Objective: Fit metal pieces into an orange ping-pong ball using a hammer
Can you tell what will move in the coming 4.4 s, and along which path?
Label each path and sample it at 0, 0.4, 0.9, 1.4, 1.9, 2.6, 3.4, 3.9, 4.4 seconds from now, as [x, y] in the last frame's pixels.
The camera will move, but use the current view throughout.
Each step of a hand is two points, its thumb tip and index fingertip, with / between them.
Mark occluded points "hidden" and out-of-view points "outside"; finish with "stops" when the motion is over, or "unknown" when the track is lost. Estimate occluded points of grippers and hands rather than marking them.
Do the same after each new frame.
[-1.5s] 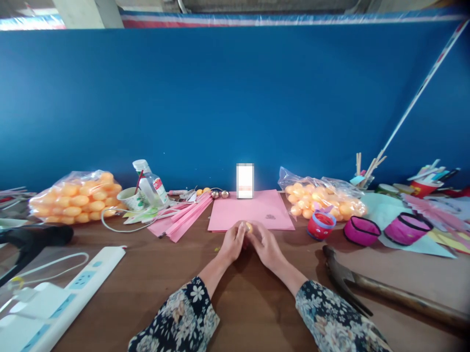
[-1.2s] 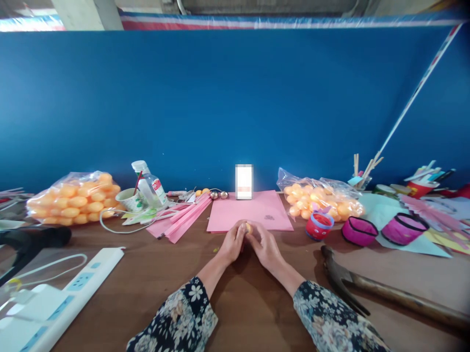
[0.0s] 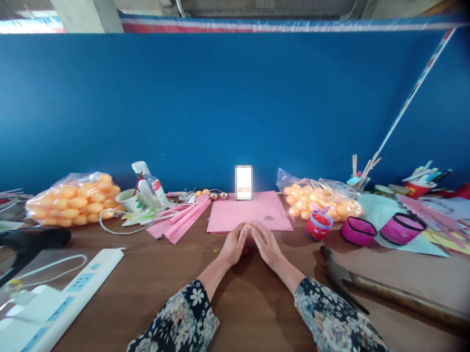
left hand: [248, 227]/[253, 230] [252, 230]/[255, 230] [255, 234]/[256, 229] [254, 233]/[256, 231] [249, 231]/[250, 222] [248, 229]/[244, 215] [248, 232]/[249, 218] [249, 235]/[251, 224] [249, 235]/[249, 221]

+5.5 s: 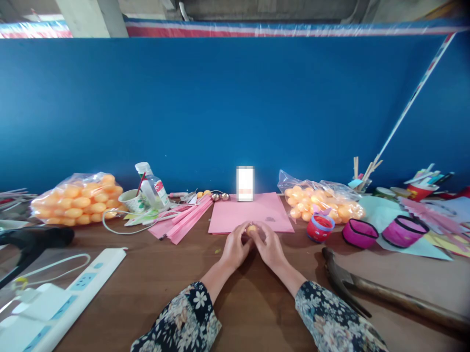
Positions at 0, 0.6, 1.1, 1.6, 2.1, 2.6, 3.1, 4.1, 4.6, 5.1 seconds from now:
claw hammer with wooden handle: [385, 292] [385, 292] [385, 292] [385, 292] [385, 292] [385, 292] [385, 292] [385, 292] [385, 292] [357, 311]
left hand: [252, 238]/[251, 221] [248, 229]/[250, 222] [248, 231]/[245, 219] [251, 232]/[249, 225] [249, 229]/[252, 224] [248, 228]/[249, 220] [247, 229]/[250, 222] [247, 227]/[247, 221] [251, 233]/[246, 220] [252, 234]/[247, 219]
right hand: [254, 231]/[253, 223] [252, 235]/[249, 225] [253, 238]/[249, 225] [252, 238]/[249, 226] [251, 237]/[250, 226] [254, 229]/[252, 222] [257, 228]/[252, 224] [305, 252]/[302, 237] [391, 303]/[366, 276] [361, 321]/[346, 297]

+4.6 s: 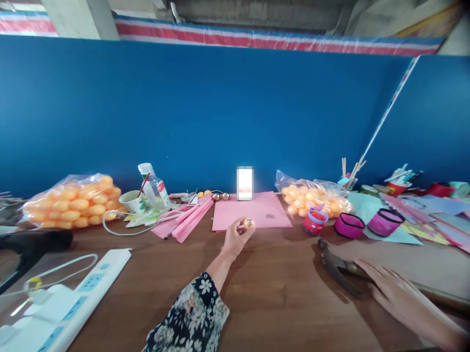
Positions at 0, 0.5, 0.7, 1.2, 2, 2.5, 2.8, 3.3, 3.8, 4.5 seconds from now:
claw hammer with wooden handle: [376, 278] [350, 290] [331, 289] [298, 271] [291, 272] stops
left hand: [254, 228]/[249, 218] [255, 230]/[249, 216] [257, 232]/[251, 217] [257, 232]/[252, 218] [258, 235]/[255, 222] [259, 236]/[257, 223] [258, 235]/[256, 223] [258, 233]/[255, 223] [258, 233]/[254, 221] [260, 236]/[258, 224]
right hand: [377, 283]/[356, 262] [354, 299]/[340, 281] [325, 285]/[314, 273] [281, 245]/[277, 241] [274, 246]/[276, 253] [274, 248]/[277, 256] [275, 250]/[276, 256] [276, 249]/[275, 252] [276, 247]/[272, 244] [274, 249]/[273, 251]

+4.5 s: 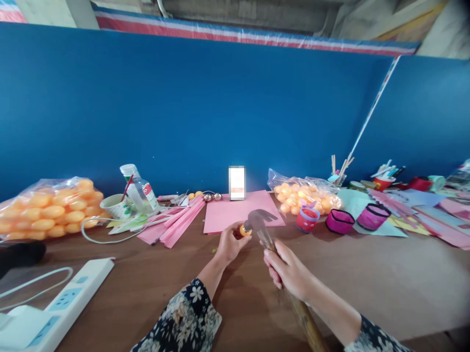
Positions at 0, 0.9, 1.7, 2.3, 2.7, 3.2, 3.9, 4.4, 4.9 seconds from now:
claw hammer with wooden handle: [285, 276] [286, 277] [287, 278] [286, 277] [335, 259] [362, 278] [369, 270] stops
right hand: [266, 249]/[265, 252] [268, 253]/[268, 257] [268, 252]/[269, 255] [268, 251]/[270, 259] [323, 256]/[319, 249] [347, 274]/[339, 265] [350, 265]/[343, 256] [345, 253]/[336, 237] [271, 217]/[269, 217]

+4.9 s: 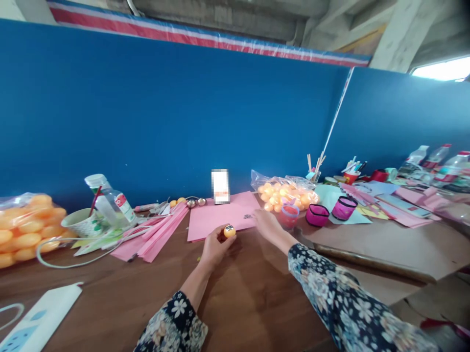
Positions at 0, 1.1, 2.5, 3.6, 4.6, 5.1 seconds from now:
right hand: [256, 218]/[254, 218] [248, 218]/[246, 219] [238, 229]/[235, 229] stops

